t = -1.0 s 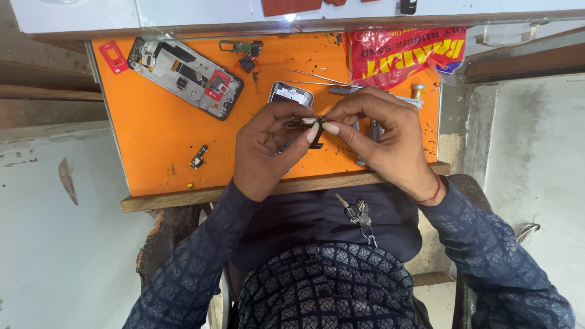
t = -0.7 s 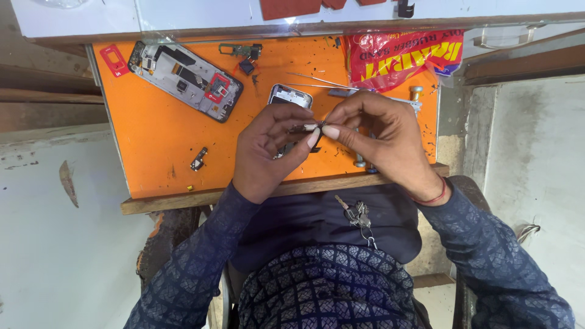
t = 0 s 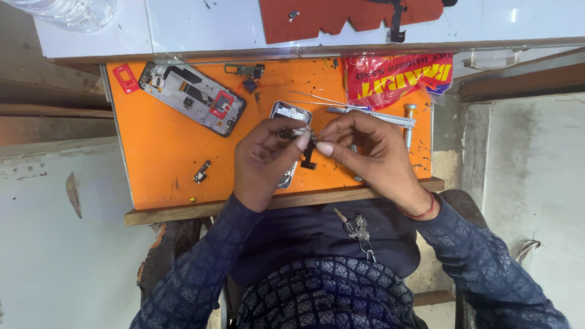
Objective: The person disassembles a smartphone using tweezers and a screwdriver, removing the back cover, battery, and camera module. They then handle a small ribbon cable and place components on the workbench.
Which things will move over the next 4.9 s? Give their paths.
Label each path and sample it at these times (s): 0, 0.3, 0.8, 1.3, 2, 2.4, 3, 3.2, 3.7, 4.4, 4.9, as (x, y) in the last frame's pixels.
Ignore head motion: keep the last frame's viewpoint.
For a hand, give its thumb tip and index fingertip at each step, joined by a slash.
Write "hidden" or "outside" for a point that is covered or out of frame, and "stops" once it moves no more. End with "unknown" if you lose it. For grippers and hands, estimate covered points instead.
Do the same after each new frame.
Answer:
black charging port flex cable: (307, 142) (303, 132) (311, 128) (309, 124) (315, 133) (316, 135) (316, 136) (317, 138) (313, 143) (311, 147) (311, 150)
left hand: (303, 142)/(300, 126) (297, 132)/(291, 120) (298, 132)/(291, 108) (300, 136)/(294, 111) (305, 145)/(305, 123) (305, 145)/(304, 121) (305, 148)/(307, 124) (306, 149)/(307, 126) (309, 151)/(302, 136) (304, 143)/(293, 136) (305, 143)/(295, 136)
right hand: (326, 147)/(327, 134) (325, 147)/(323, 122) (321, 152)/(325, 120) (322, 150)/(326, 120) (330, 141)/(332, 119) (326, 145)/(327, 121) (328, 142)/(328, 129) (328, 140)/(330, 132) (324, 148)/(326, 141) (325, 153)/(320, 141) (325, 151)/(323, 133)

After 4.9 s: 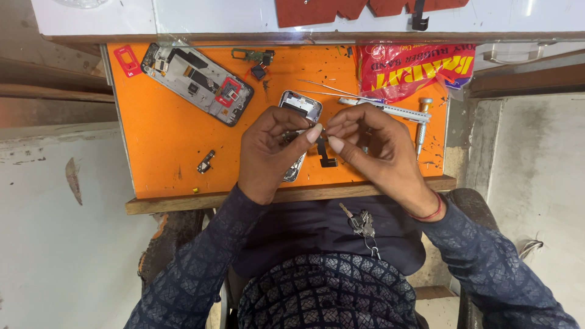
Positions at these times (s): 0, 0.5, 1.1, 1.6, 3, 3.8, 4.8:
left hand: (315, 134)/(303, 126) (316, 137)/(305, 129) (315, 137)/(307, 128) (315, 138)/(308, 122) (317, 142)/(295, 92) (316, 139)/(289, 87) (319, 139)/(303, 93)

